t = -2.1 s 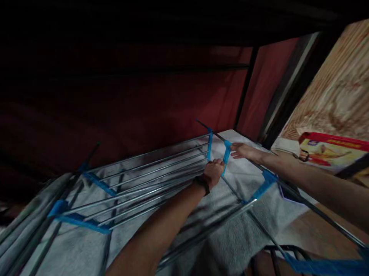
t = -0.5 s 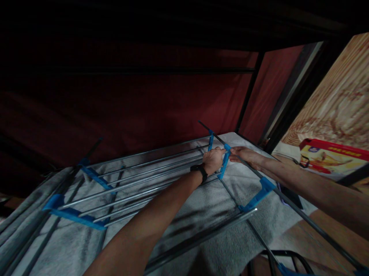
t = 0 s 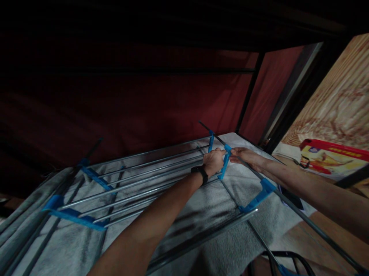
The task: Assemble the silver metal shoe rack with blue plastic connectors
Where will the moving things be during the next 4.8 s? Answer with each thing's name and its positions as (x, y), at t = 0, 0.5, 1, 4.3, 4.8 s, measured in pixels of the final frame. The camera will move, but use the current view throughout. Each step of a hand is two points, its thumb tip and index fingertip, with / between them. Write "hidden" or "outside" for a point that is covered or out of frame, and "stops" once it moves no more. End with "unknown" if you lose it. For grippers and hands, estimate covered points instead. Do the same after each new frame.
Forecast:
left hand: (222, 157)/(227, 154) (223, 155)/(226, 155) (221, 156)/(225, 156) (221, 166)/(222, 166) (220, 166)/(221, 167)

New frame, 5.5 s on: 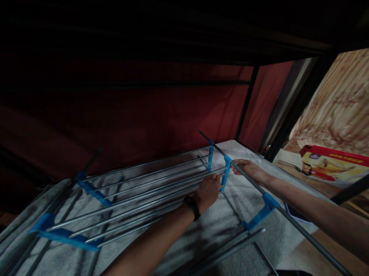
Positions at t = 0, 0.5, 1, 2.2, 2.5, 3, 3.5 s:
left hand: (220, 185)/(222, 178) (215, 177)/(220, 164) (220, 167)/(222, 167) (220, 170)/(227, 166) (222, 169)/(227, 166) stops
right hand: (234, 168)/(233, 164) (231, 166)/(228, 166) (228, 164)/(226, 165) stops

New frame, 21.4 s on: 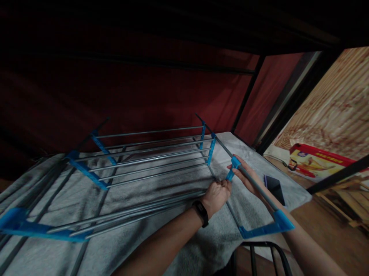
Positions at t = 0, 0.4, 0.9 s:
left hand: (225, 189)/(228, 185) (227, 179)/(230, 177) (231, 172)/(230, 172)

